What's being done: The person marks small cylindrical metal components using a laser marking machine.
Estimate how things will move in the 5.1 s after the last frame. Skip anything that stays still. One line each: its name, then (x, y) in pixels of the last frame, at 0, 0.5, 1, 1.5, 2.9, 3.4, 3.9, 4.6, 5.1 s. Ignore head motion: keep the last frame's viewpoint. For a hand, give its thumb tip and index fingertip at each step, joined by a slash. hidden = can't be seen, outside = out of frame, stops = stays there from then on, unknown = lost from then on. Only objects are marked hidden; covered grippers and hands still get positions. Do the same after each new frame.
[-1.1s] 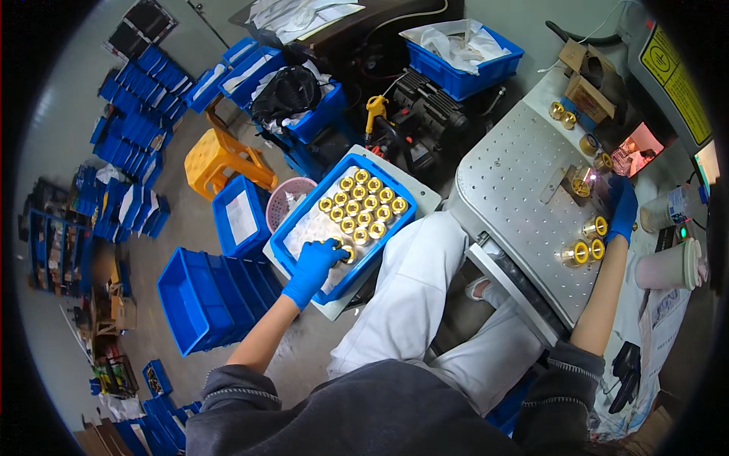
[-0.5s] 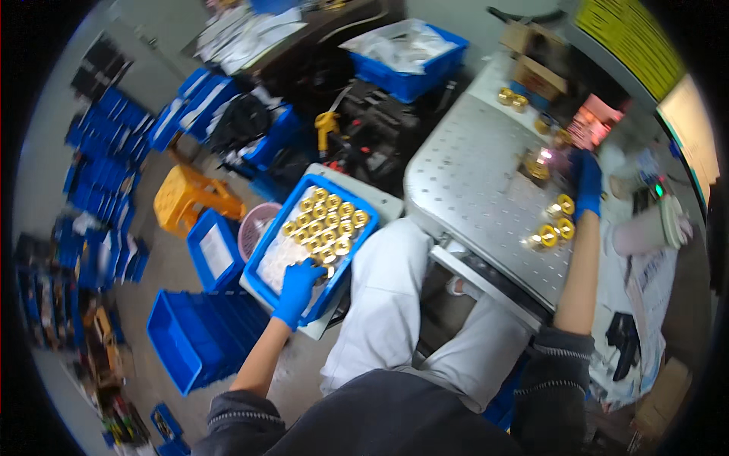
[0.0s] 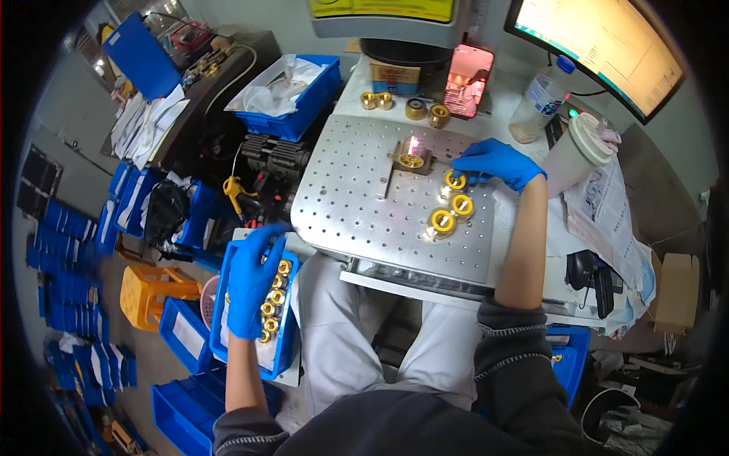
brass cylindrical component: (413, 154) (413, 154) (413, 154) (410, 148) (349, 146) stops
yellow-rimmed metal cylinder: (454, 181) (454, 181) (449, 183) (433, 125) (406, 154) stops
yellow-rimmed metal cylinder: (460, 206) (460, 206) (460, 206) (460, 206) (460, 206) (460, 206) (462, 187) (457, 135) (451, 132)
left hand: (283, 243)/(283, 230) (372, 145)/(367, 128) (370, 144)/(368, 132) (403, 160)/(396, 136) (362, 153)/(342, 143) (365, 154)/(343, 134) unknown
right hand: (454, 162)/(459, 170) (442, 171)/(455, 170) (438, 172)/(453, 164) (441, 119)/(432, 119) (408, 140)/(404, 139) (454, 136)/(453, 151) (457, 166)/(463, 181) (462, 120)/(456, 115) (463, 112)/(452, 114)

